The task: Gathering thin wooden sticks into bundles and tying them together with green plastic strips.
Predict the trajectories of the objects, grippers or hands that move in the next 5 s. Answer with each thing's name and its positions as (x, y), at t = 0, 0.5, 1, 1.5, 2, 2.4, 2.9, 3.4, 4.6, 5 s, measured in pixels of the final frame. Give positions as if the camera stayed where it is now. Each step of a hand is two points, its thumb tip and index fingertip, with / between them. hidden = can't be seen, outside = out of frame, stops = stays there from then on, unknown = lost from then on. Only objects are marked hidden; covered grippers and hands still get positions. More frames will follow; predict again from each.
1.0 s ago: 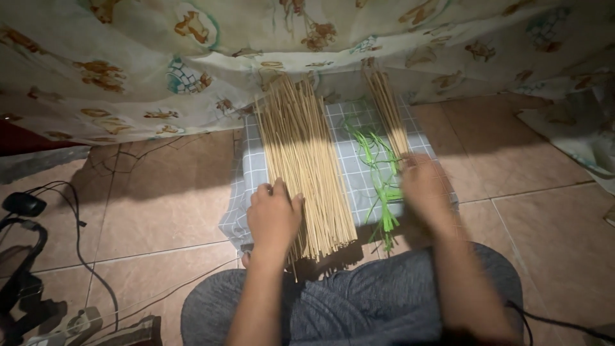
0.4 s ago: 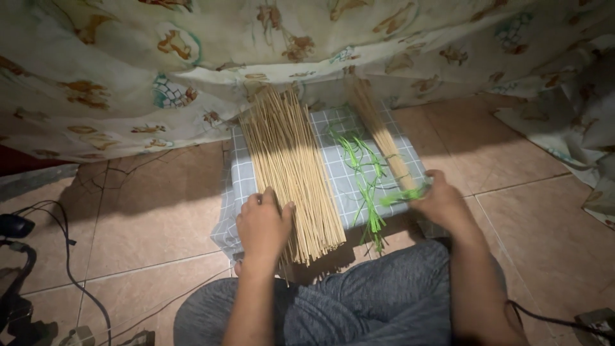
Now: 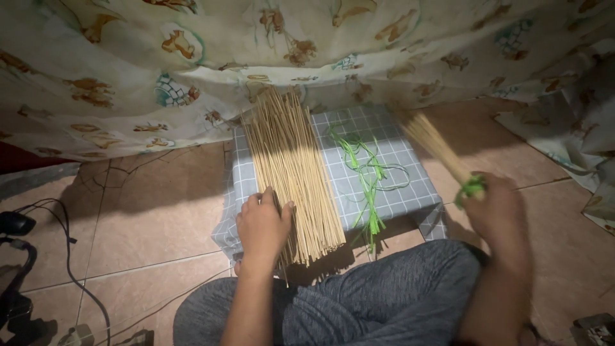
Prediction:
bundle of thin wooden sticks: (444, 156) (394, 152) (231, 166) (179, 156) (185, 169) (199, 192) (202, 194) (157, 203) (241, 165) (224, 159)
green plastic strip: (471, 186) (470, 223) (310, 249) (302, 229) (297, 230) (297, 226) (301, 230) (285, 217) (293, 256) (321, 251)
left hand: (289, 204)/(268, 189) (314, 200)/(311, 180) (288, 197)/(292, 187) (280, 189)/(278, 180) (271, 184)/(268, 176) (250, 184)/(251, 175) (250, 187)/(253, 183) (229, 190)/(235, 191) (279, 192)/(282, 175) (295, 196)/(300, 184)
right hand: (465, 204)/(475, 180) (460, 248)/(479, 180) (324, 247)/(317, 212) (314, 259)/(307, 253) (316, 247)/(314, 233) (321, 252)/(301, 222) (306, 249)/(305, 244) (321, 239)/(319, 235) (358, 203)/(359, 208) (343, 200)/(303, 231)

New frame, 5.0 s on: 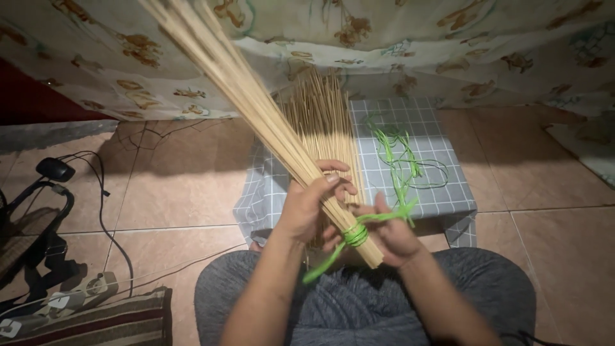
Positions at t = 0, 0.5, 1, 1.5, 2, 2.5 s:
bundle of thin wooden sticks: (269, 127) (212, 134) (256, 114) (216, 137) (303, 126) (388, 141)
green plastic strip: (356, 235) (339, 195) (339, 234) (435, 155) (444, 180) (444, 180)
left hand: (336, 175)/(342, 164) (306, 156)/(307, 145) (332, 161)/(336, 161) (281, 158)/(287, 160) (357, 179)/(361, 189) (347, 199)/(338, 187)
right hand: (382, 187)/(334, 212) (372, 251)/(366, 256) (345, 222)/(332, 203) (442, 128)/(443, 125) (347, 236)/(345, 211) (393, 221)/(388, 205)

